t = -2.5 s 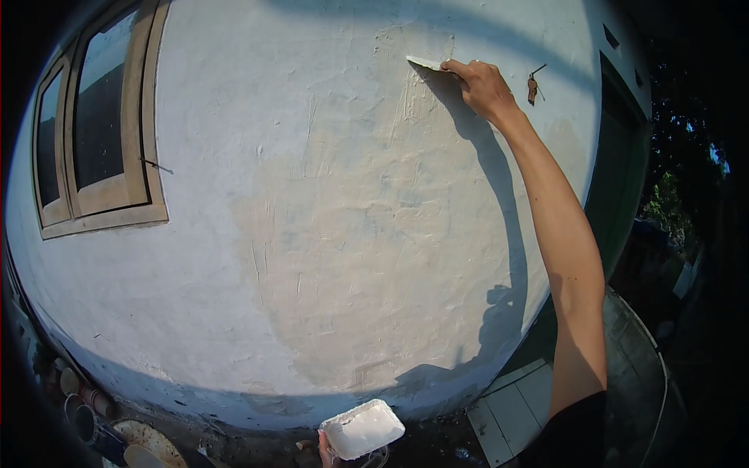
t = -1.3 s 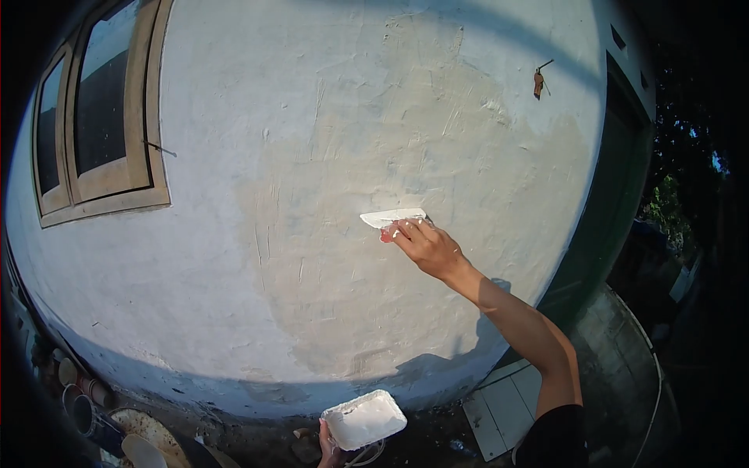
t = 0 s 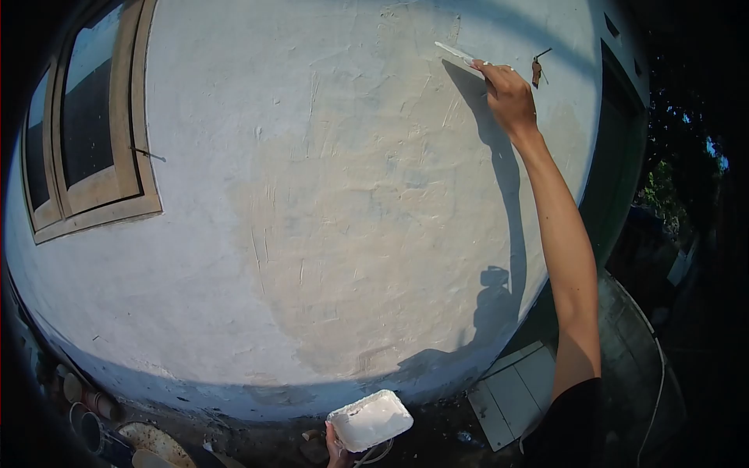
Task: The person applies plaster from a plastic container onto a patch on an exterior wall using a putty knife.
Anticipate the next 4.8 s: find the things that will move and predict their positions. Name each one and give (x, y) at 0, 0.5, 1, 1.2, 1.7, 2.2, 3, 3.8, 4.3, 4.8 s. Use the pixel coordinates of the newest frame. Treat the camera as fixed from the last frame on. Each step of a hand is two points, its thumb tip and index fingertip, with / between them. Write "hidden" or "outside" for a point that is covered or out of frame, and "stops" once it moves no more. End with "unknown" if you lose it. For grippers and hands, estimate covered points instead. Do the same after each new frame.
red-handled putty knife: (462, 56) (412, 259) (448, 377) (454, 392) (441, 388) (438, 390) (418, 398) (413, 399) (414, 398) (435, 387)
white plastic plaster container: (370, 421) (382, 419) (397, 407) (406, 410) (422, 414) (419, 414) (419, 419) (415, 419) (411, 412) (408, 409)
left hand: (325, 422)/(348, 414) (338, 420)/(363, 413) (357, 412)/(369, 404) (370, 413)/(382, 405) (384, 413)/(399, 406) (381, 412)/(397, 406) (380, 412)/(398, 408) (377, 414)/(394, 408) (375, 412)/(392, 404) (374, 413)/(388, 403)
right hand: (488, 85)/(473, 68) (423, 280)/(417, 271) (464, 372)/(464, 364) (463, 388)/(460, 378) (453, 387)/(447, 378) (447, 387)/(439, 378) (432, 395)/(422, 391) (423, 398)/(414, 392) (426, 395)/(418, 388) (450, 390)/(454, 387)

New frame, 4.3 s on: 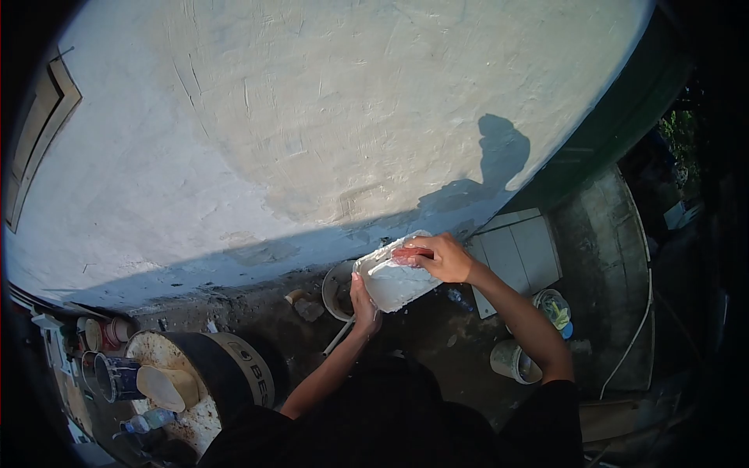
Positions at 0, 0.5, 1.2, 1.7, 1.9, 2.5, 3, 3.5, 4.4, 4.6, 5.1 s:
red-handled putty knife: (400, 260) (427, 247) (433, 264) (411, 281) (412, 278) (413, 270) (413, 266) (412, 268) (407, 270) (412, 273) (448, 259)
white plastic plaster container: (397, 276) (393, 272) (382, 267) (389, 268) (390, 269) (394, 269) (389, 267) (389, 267) (384, 266) (387, 265) (430, 254)
left hand: (354, 274)/(374, 263) (351, 276)/(369, 262) (347, 282)/(358, 267) (351, 288)/(361, 273) (352, 287)/(360, 272) (358, 284)/(367, 271) (354, 281)/(363, 268) (355, 274)/(367, 264) (351, 268)/(364, 260) (353, 268)/(366, 263) (396, 260)/(407, 253)
right hand: (415, 257)/(406, 246) (447, 254)/(452, 250) (445, 274)/(450, 273) (423, 287)/(429, 282) (422, 283)/(429, 278) (425, 272)/(431, 265) (424, 266)/(426, 259) (424, 267)/(425, 259) (424, 271)/(425, 262) (428, 275)/(430, 266) (464, 262)/(463, 252)

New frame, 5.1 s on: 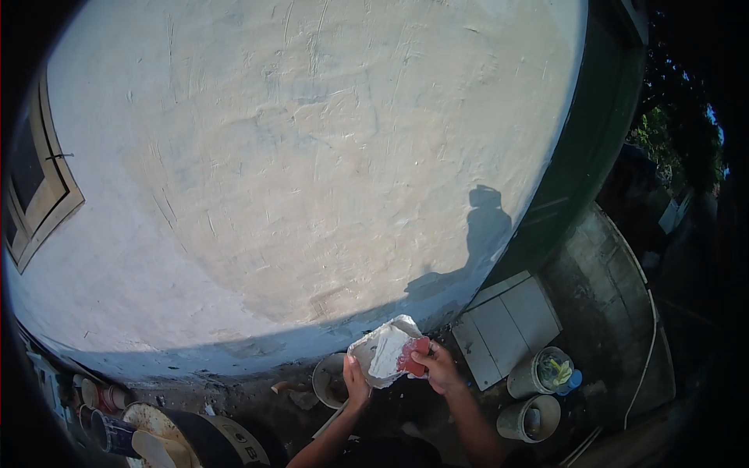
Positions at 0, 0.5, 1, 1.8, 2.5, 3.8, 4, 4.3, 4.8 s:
red-handled putty knife: (399, 353) (443, 335) (449, 274) outside outside outside (378, 49) (378, 41) outside
white plastic plaster container: (384, 350) (425, 340) (418, 338) (386, 346) (385, 348) (375, 324) (377, 323) (373, 332) (367, 341)
left hand: (351, 358)/(362, 351) (396, 351)/(405, 344) (382, 349)/(393, 342) (349, 355)/(360, 344) (347, 350)/(363, 340) (334, 336)/(352, 326) (335, 334)/(353, 324) (331, 345)/(348, 335) (323, 355)/(340, 341)
right hand: (415, 355)/(414, 345) (456, 333)/(452, 325) (468, 274)/(466, 262) outside outside (399, 9)/(386, 9) (394, 81)/(388, 75) (420, 49)/(399, 43) outside

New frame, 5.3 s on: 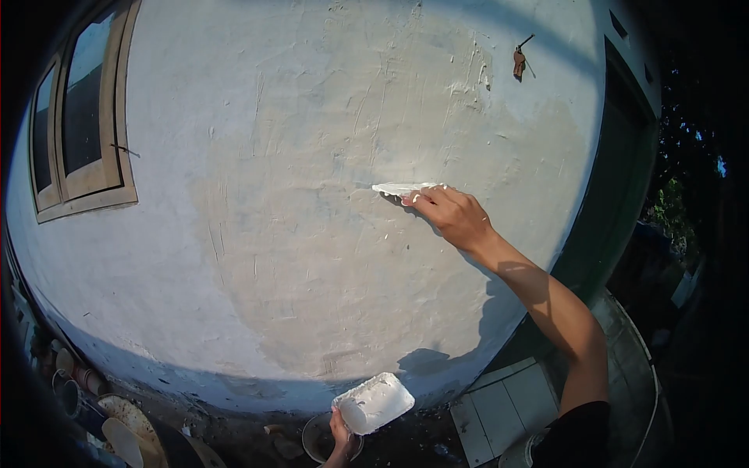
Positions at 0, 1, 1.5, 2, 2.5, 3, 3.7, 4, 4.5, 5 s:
red-handled putty knife: (405, 191) (489, 152) (475, 43) (461, 148) (495, 74) (474, 197) (448, 173) (438, 238) (434, 157) (458, 100)
left hand: (332, 408)/(349, 402) (340, 410)/(357, 402) (338, 411)/(356, 403) (340, 413)/(358, 404) (336, 416)/(355, 408) (341, 416)/(359, 409) (343, 418)/(362, 410) (342, 418)/(362, 410) (340, 417)/(358, 409) (338, 415)/(356, 408)
right hand: (427, 200)/(423, 194) (492, 172)/(488, 166) (502, 54)/(487, 43) (469, 172)/(465, 164) (521, 96)/(505, 82) (488, 218)/(480, 212) (451, 200)/(450, 197) (447, 252)/(446, 248) (452, 146)/(454, 136) (483, 94)/(483, 82)

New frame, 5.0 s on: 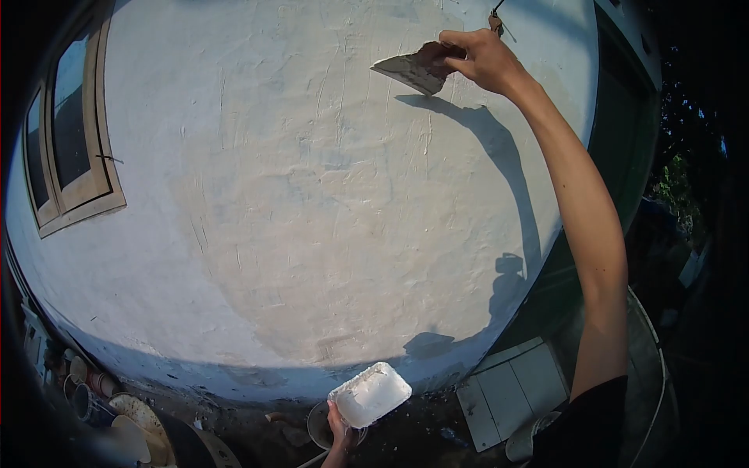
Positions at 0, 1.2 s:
red-handled putty knife: (418, 68) (438, 168)
right hand: (445, 59)/(444, 46) (452, 193)/(448, 190)

